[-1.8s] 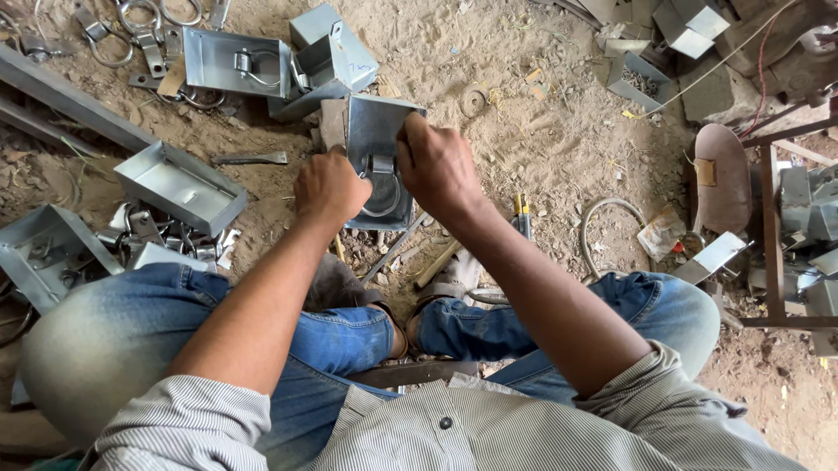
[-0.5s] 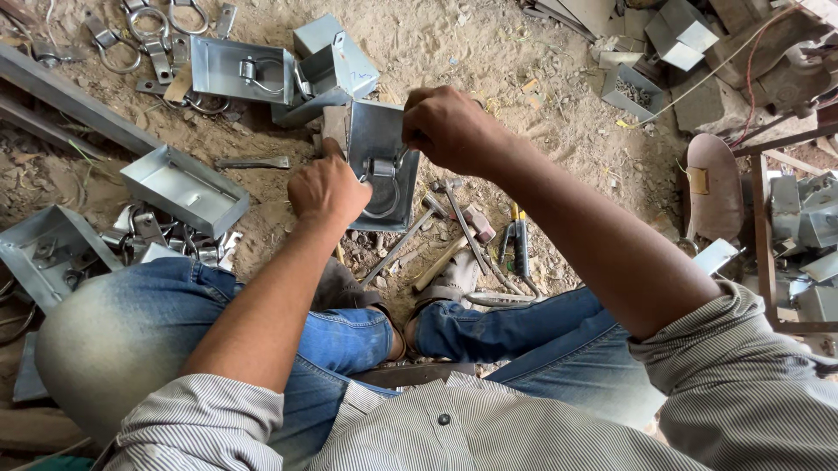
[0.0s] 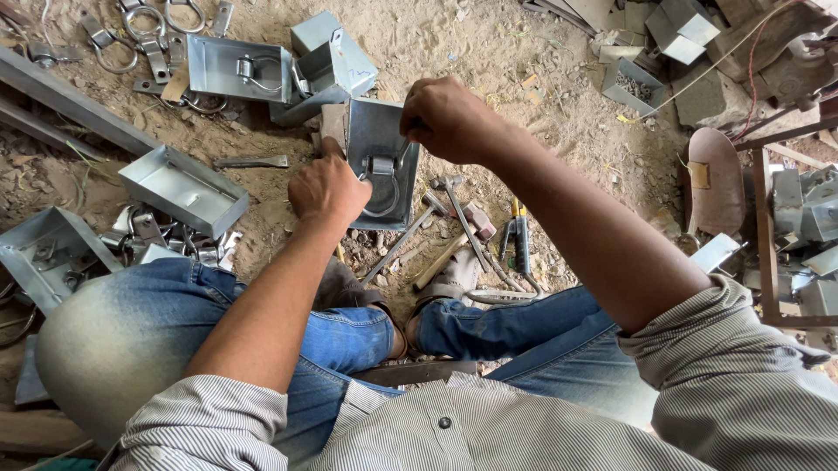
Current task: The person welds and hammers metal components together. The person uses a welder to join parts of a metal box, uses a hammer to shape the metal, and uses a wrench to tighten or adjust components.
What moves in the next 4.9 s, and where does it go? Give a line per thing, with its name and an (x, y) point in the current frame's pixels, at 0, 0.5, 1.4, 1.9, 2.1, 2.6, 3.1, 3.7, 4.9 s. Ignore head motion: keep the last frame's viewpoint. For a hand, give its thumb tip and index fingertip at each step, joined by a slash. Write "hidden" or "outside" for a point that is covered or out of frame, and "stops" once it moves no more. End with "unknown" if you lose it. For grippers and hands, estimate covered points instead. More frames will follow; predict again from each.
galvanized metal box with ring handle: (381, 165) (379, 164) (382, 167) (380, 165) (378, 166) (377, 164) (377, 159) (383, 170) (344, 181)
left hand: (355, 182)/(332, 158) (360, 181)/(327, 151) (364, 187)/(337, 189) (362, 187)/(336, 194) (361, 188)/(337, 191) (360, 183)/(338, 181) (364, 181)/(342, 186) (386, 102)/(384, 69) (355, 119)/(327, 135)
right hand: (407, 125)/(409, 132) (398, 108)/(398, 111) (411, 100)/(419, 112) (405, 105)/(412, 119) (402, 115)/(410, 124) (402, 121)/(409, 128) (403, 121)/(411, 129) (408, 145)/(411, 127) (384, 152)/(382, 125)

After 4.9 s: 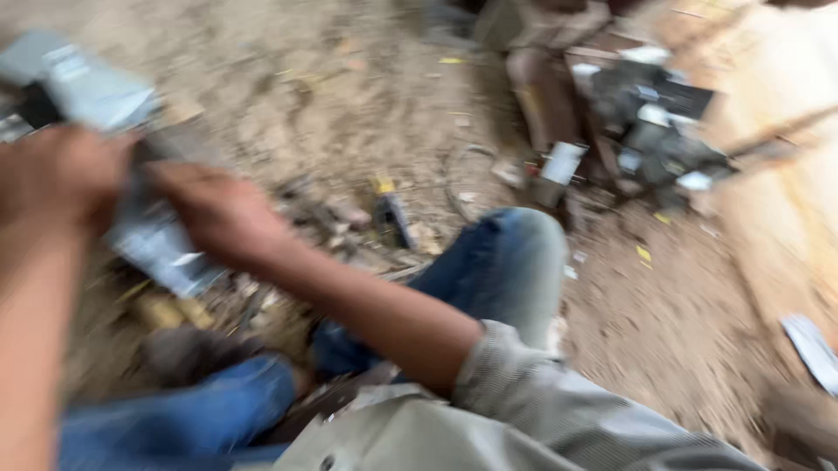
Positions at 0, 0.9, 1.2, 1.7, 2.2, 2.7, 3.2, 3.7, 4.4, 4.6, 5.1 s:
galvanized metal box with ring handle: (160, 235) (184, 208) (180, 211) (184, 209) (186, 209) (180, 212) (166, 198) (146, 197) (176, 215) stops
small open-end wrench: hidden (204, 191) (175, 158) (203, 204) (211, 186) (199, 186) (254, 263) (255, 281) (258, 275) (257, 278) (253, 248)
left hand: (140, 163)/(113, 190) (136, 123)/(113, 145) (135, 130)/(110, 150) (139, 128)/(113, 144) (143, 125)/(116, 146) (151, 129)/(114, 117) (202, 251)/(199, 263) (208, 253)/(205, 258) (129, 168)/(78, 104) (135, 174)/(89, 151) (118, 157)/(106, 148)
right hand: (166, 201)/(150, 171) (215, 180)/(210, 178) (173, 150)/(168, 140) (213, 208)/(219, 212) (231, 186)/(228, 189) (213, 181)/(210, 178) (278, 264)/(271, 258) (271, 288)/(263, 284) (285, 287)/(277, 281) (283, 288)/(278, 282) (269, 227)/(262, 227)

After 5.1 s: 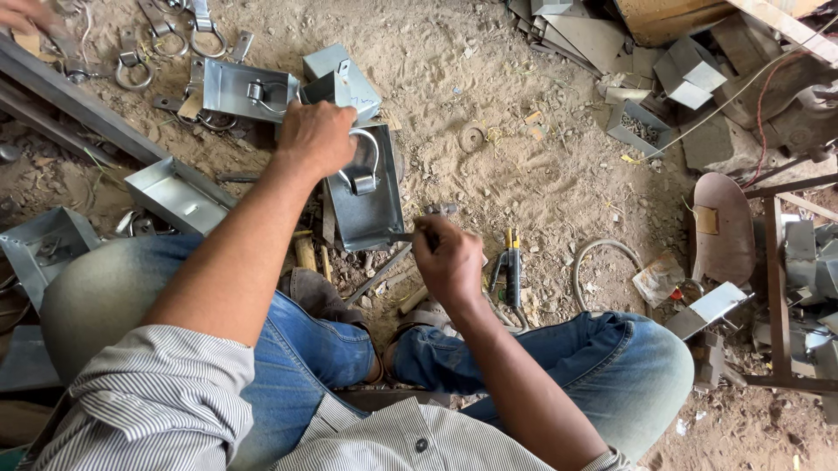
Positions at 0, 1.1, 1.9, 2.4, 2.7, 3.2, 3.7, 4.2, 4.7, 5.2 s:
galvanized metal box with ring handle: (365, 190) (362, 188) (361, 169) (365, 189) (355, 188) (350, 190) (350, 190) (338, 178) stops
small open-end wrench: (407, 237) (389, 197) (490, 210) (470, 214) (468, 213) (466, 211) (468, 211) (469, 206) (470, 209) (428, 260)
left hand: (349, 138)/(344, 130) (341, 130)/(345, 132) (382, 240)/(371, 228) (353, 144)/(359, 140) (344, 143)/(338, 124) (329, 132)/(328, 129) (357, 186)/(345, 185) (345, 237)/(341, 243) (360, 253)/(351, 233) (355, 237)/(352, 235)
right hand: (426, 226)/(420, 224) (395, 222)/(396, 214) (503, 222)/(504, 218) (484, 228)/(485, 222) (483, 228)/(483, 222) (482, 224)/(483, 219) (484, 222)/(484, 217) (484, 218)/(485, 213) (483, 222)/(483, 215) (422, 264)/(423, 250)

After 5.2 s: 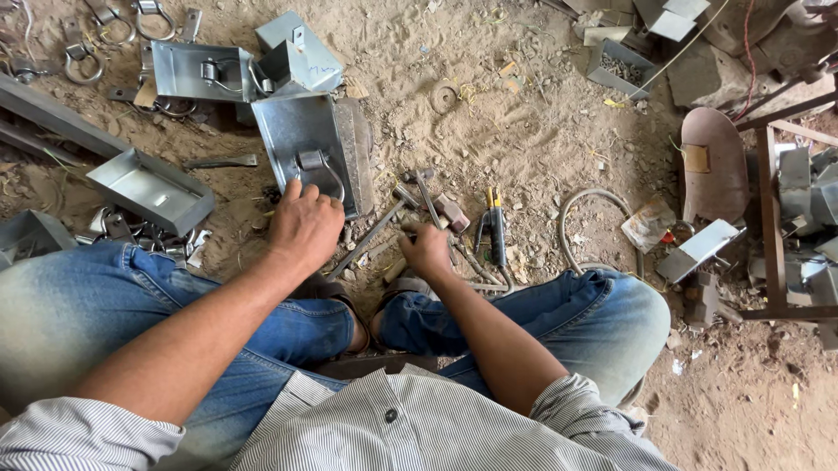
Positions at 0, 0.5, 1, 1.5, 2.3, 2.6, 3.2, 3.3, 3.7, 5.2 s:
galvanized metal box with ring handle: (304, 153) (318, 157) (307, 136) (278, 156) (300, 148) (320, 170) (336, 172) stops
small open-end wrench: (407, 235) (397, 243) (387, 251) stops
ball-peen hammer with metal handle: (429, 207) (429, 207) (429, 207) (428, 209) (455, 133) (434, 172) (320, 161) (309, 160) (328, 154) (301, 167)
left hand: (324, 217)/(320, 215) (305, 149)/(305, 162) (251, 115)/(273, 111) (200, 141)/(226, 133) (224, 136)/(264, 123) (255, 172)/(287, 163) (276, 180)/(303, 175) (277, 180)/(303, 176) (267, 178)/(297, 171) (273, 180)/(296, 172)
right hand: (400, 240)/(402, 226) (373, 267)/(374, 241) (394, 241)/(396, 224) (439, 235)/(454, 230) (471, 166)/(457, 172) (448, 175)/(436, 185) (375, 168)/(377, 201) (371, 172)/(376, 200) (373, 165)/(385, 198) (348, 155)/(359, 192)

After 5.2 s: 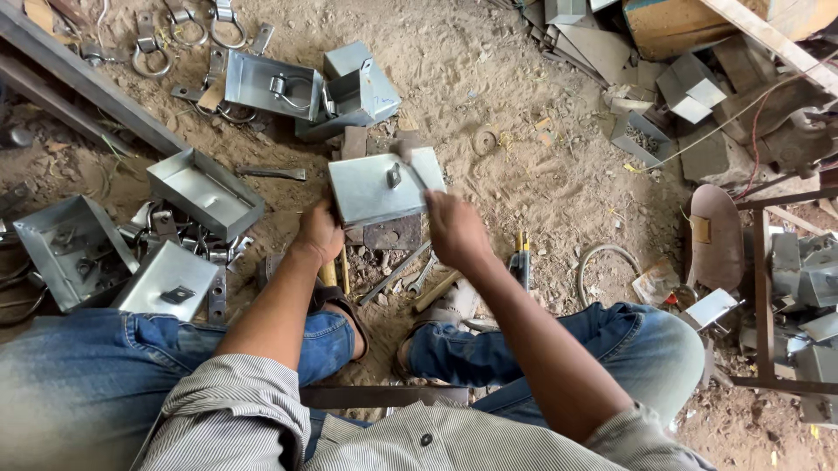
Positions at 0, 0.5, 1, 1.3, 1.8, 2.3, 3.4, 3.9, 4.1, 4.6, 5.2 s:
galvanized metal box with ring handle: (386, 186) (383, 184) (387, 182) (387, 181) (386, 178) (385, 191) (431, 203) (453, 207) (436, 219) (434, 171) (395, 198)
ball-peen hammer with metal handle: (422, 181) (442, 157) (455, 194) (679, 230) (466, 173) (428, 190) (533, 245) (610, 250) (618, 247) (586, 249) (469, 237)
left hand: (328, 188)/(350, 184) (336, 187)/(355, 187) (330, 175)/(353, 179) (328, 178)/(354, 178) (327, 182)/(347, 178) (325, 196)/(343, 199) (420, 163)/(427, 171) (462, 184)/(438, 186) (450, 201)/(426, 195) (385, 148)/(400, 150) (332, 184)/(356, 186)
right hand: (434, 174)/(435, 210) (457, 171)/(453, 200) (475, 205)/(472, 233) (516, 191)/(501, 207) (477, 187)/(466, 213) (450, 195)/(449, 225) (533, 260)/(514, 278) (604, 264)/(580, 279) (612, 266)/(585, 280) (583, 266)/(554, 284) (484, 256)/(477, 286)

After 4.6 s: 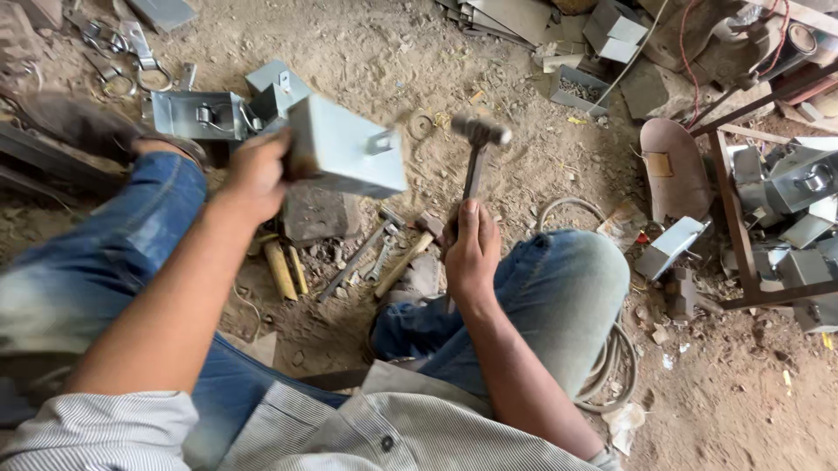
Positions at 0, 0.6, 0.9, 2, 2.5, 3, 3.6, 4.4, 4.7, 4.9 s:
galvanized metal box with ring handle: (343, 148) (331, 184) (325, 186) (323, 185) (308, 180) (311, 179) (322, 182) (323, 192) (323, 199) (326, 199)
ball-peen hammer with metal handle: (471, 186) (375, 199) (410, 145) (338, 146) (348, 143) (333, 129) (344, 161) (339, 158) (358, 138) (382, 139)
left hand: (286, 135)/(307, 135) (267, 182)/(292, 180) (263, 178)/(297, 183) (259, 188)/(289, 195) (234, 164)/(279, 173) (242, 161)/(272, 181) (255, 159)/(280, 178) (259, 162)/(284, 190) (263, 162)/(292, 187) (268, 164)/(302, 188)
right hand: (471, 202)/(451, 226) (389, 214)/(392, 244) (386, 175)/(376, 197) (356, 167)/(362, 191) (367, 171)/(363, 187) (350, 151)/(359, 184) (357, 166)/(363, 188) (366, 162)/(383, 196) (374, 150)/(393, 186) (400, 150)/(416, 188)

